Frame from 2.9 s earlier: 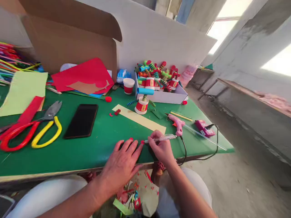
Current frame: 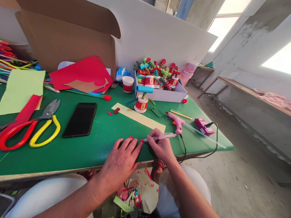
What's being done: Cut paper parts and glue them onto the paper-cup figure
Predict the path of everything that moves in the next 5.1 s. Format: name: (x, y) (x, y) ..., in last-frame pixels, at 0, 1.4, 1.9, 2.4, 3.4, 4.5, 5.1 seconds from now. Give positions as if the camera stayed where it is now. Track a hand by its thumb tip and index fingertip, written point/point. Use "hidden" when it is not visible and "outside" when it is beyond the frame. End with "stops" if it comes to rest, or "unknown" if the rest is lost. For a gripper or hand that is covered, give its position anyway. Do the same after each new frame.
right hand: (148, 135)/(151, 141) (152, 130)/(153, 134) (149, 131)/(152, 132) (151, 131)/(151, 135) (149, 134)/(153, 140) stops

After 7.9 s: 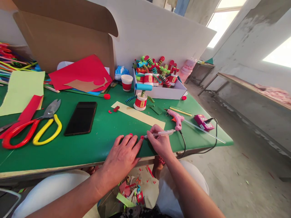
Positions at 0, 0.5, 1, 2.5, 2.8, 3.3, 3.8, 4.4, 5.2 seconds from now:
white translucent pen: (160, 133) (160, 134) (159, 134) (160, 133) (172, 128) (160, 133) (149, 133) stops
left hand: (138, 153)/(143, 139) (137, 153)/(142, 139) (138, 153)/(142, 139) (138, 153)/(142, 139) (138, 155)/(143, 140) (120, 141)/(129, 136) (116, 142)/(130, 136) stops
right hand: (148, 131)/(151, 136) (148, 132)/(151, 137) (147, 132)/(151, 137) (147, 131)/(151, 136) (162, 121)/(165, 127) (148, 125)/(151, 127) (136, 129)/(140, 134) stops

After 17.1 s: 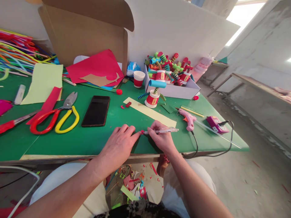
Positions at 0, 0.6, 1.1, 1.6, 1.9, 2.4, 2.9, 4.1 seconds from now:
white translucent pen: (161, 131) (163, 130) (195, 127) (182, 133) (179, 135) (175, 136) stops
left hand: (130, 138)/(141, 133) (130, 138)/(141, 133) (129, 139)/(138, 134) (149, 149)/(151, 137) (149, 147)/(152, 136) stops
right hand: (147, 128)/(152, 133) (150, 125)/(154, 130) (184, 116)/(184, 124) (168, 125)/(170, 129) (166, 126)/(168, 130) (162, 128)/(166, 134) (163, 131)/(166, 137) (160, 131)/(165, 137)

